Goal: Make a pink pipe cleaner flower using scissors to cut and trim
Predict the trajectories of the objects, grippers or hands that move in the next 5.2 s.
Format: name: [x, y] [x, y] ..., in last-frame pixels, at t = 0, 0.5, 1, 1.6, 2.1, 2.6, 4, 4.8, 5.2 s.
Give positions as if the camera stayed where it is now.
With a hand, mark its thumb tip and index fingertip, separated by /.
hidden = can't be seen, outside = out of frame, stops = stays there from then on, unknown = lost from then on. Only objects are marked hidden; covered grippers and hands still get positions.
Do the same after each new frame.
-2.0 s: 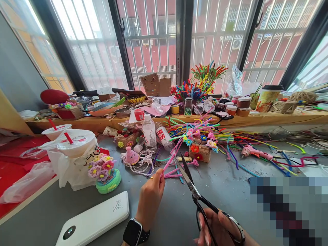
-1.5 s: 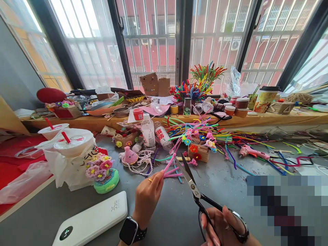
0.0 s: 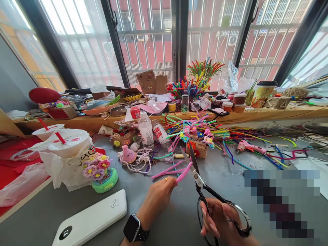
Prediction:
black-handled scissors: [200, 183] [202, 182] [200, 184] [202, 186] [203, 186] [222, 183] [228, 187] stops
folded pink pipe cleaner bunch: [184, 174] [182, 171] [182, 173] [187, 177] [185, 177] [164, 158] [180, 175] [177, 180] [178, 186]
left hand: [174, 183]/[175, 188] [170, 180]/[171, 181] [171, 181]/[170, 184] [177, 187]/[177, 190] [172, 180]/[173, 182] [155, 170]/[157, 170] [171, 178]/[172, 170] [172, 178]/[170, 170] [174, 180]/[176, 180]
right hand: [223, 203]/[204, 215] [223, 203]/[205, 213] [223, 210]/[205, 219] [238, 226]/[204, 222] [214, 209]/[211, 223] [226, 196]/[234, 204] [191, 170]/[188, 173] [182, 180]/[178, 183] [180, 185]/[175, 191]

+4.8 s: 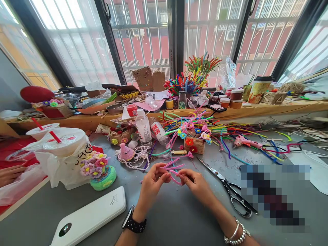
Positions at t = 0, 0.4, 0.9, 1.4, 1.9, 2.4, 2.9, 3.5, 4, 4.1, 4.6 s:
folded pink pipe cleaner bunch: [174, 176] [175, 181] [174, 180] [176, 181] [175, 180] [174, 178] [173, 178] [173, 179] [158, 170] [155, 169] [152, 169]
pink pipe cleaner piece: [176, 167] [176, 167] [176, 167] [176, 167] [176, 167] [176, 167] [176, 167] [176, 167] [176, 167] [176, 167] [163, 164]
left hand: [169, 174]/[167, 167] [171, 176]/[174, 176] [172, 176]/[172, 177] [173, 180]/[176, 180] [172, 177]/[174, 176] [170, 176]/[173, 171] [169, 175]/[171, 175] [168, 174]/[170, 177] [158, 166]/[164, 169] [153, 166]/[158, 165] [151, 169]/[152, 171]
right hand: [180, 175]/[176, 179] [178, 181]/[173, 186] [174, 183]/[177, 193] [176, 182]/[178, 195] [177, 178]/[175, 184] [180, 176]/[177, 180] [175, 189]/[174, 181] [179, 181]/[177, 186] [177, 180]/[175, 182] [180, 177]/[177, 180] [184, 173]/[181, 176]

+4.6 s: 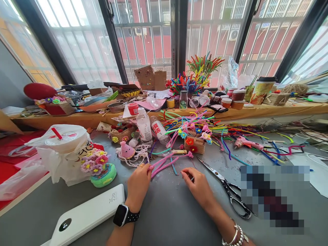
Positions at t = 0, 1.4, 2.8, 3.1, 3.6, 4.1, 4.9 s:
folded pink pipe cleaner bunch: [151, 168] [161, 175] [156, 174] [156, 175] [157, 169] [165, 175] [168, 176]
pink pipe cleaner piece: [162, 163] [174, 175] [172, 179] [172, 180] [171, 177] [177, 173] hidden
left hand: [151, 168]/[151, 170] [169, 175]/[171, 167] [168, 172]/[169, 177] [167, 172]/[167, 178] [163, 166]/[161, 177] [166, 169]/[169, 170] [174, 179]/[175, 176]
right hand: [183, 173]/[180, 176] [180, 176]/[176, 178] [176, 181]/[175, 184] [174, 183]/[172, 181] [176, 178]/[173, 184] [178, 176]/[176, 179] [175, 182]/[174, 182]

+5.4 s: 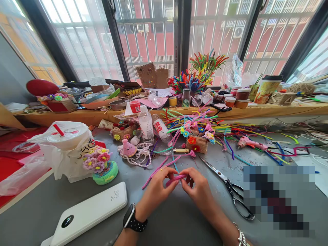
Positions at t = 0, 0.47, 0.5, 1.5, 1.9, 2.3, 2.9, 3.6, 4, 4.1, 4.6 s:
folded pink pipe cleaner bunch: [176, 178] [178, 181] [178, 181] [159, 163] [157, 161] [161, 164] [172, 172] [163, 165] [168, 169] [170, 171] [175, 177]
pink pipe cleaner piece: [172, 163] [172, 163] [172, 163] [172, 163] [172, 163] [170, 165] [181, 178] [185, 163] [182, 173] [182, 173] [188, 173]
left hand: [177, 181]/[178, 176] [181, 186]/[181, 188] [181, 185]/[181, 188] [154, 170]/[158, 163] [151, 169]/[157, 161] [157, 171]/[162, 164] [176, 179]/[177, 170] [169, 171]/[166, 163] [174, 175]/[172, 169] [175, 176]/[173, 171] [181, 180]/[180, 175]
right hand: [183, 179]/[179, 176] [181, 178]/[179, 177] [182, 178]/[178, 176] [184, 176]/[181, 169] [183, 177]/[180, 169] [179, 181]/[177, 171] [182, 176]/[179, 175] [190, 170]/[187, 165] [189, 170]/[186, 170] [187, 171]/[185, 173] [187, 169]/[186, 171]

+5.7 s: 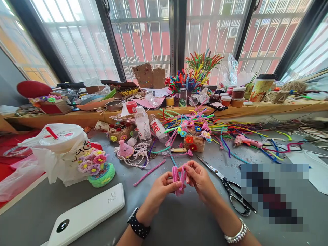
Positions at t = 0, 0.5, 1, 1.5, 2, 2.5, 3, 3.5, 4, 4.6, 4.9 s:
folded pink pipe cleaner bunch: [176, 179] [177, 179] [176, 178] [178, 179] [179, 180] [177, 178] [170, 172] [177, 179] [175, 189] [175, 186] [176, 185]
left hand: [183, 183]/[181, 179] [182, 182]/[178, 179] [182, 181]/[178, 178] [183, 186]/[181, 177] [181, 186]/[183, 178] [183, 184]/[180, 178] [174, 174]/[175, 176] [180, 180]/[182, 184] [182, 182]/[181, 196] [178, 176]/[184, 189] [181, 182]/[184, 192]
right hand: [186, 165]/[186, 169] [185, 169]/[186, 172] [182, 171]/[186, 175] [186, 169]/[179, 171] [186, 171]/[179, 171] [183, 172]/[179, 171] [184, 172]/[181, 167] [182, 172]/[184, 172] [181, 180]/[171, 173] [182, 179]/[179, 173] [180, 178]/[173, 174]

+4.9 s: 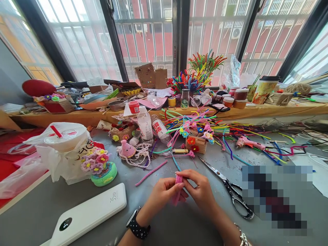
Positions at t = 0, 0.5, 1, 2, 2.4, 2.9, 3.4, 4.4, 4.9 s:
folded pink pipe cleaner bunch: [178, 186] [145, 163] [155, 164] [171, 172] [175, 174] [175, 172] [181, 179] [173, 176] [176, 176]
pink pipe cleaner piece: [151, 173] [159, 168] [170, 165] [190, 171] [195, 169] [192, 171] [196, 171] hidden hidden
left hand: [184, 183]/[186, 193] [150, 170]/[152, 166] [159, 176]/[163, 169] [176, 176]/[180, 178] [178, 179]/[183, 182] [178, 180]/[184, 177] [179, 184]/[168, 159] [177, 175]/[176, 187] [179, 179]/[178, 192]
right hand: [183, 179]/[175, 175] [191, 169]/[184, 178] [181, 176]/[180, 170] [193, 165]/[194, 168] [189, 171]/[188, 168] [187, 169]/[187, 177] [189, 168]/[189, 175] [181, 180]/[177, 181] [183, 180]/[183, 189]

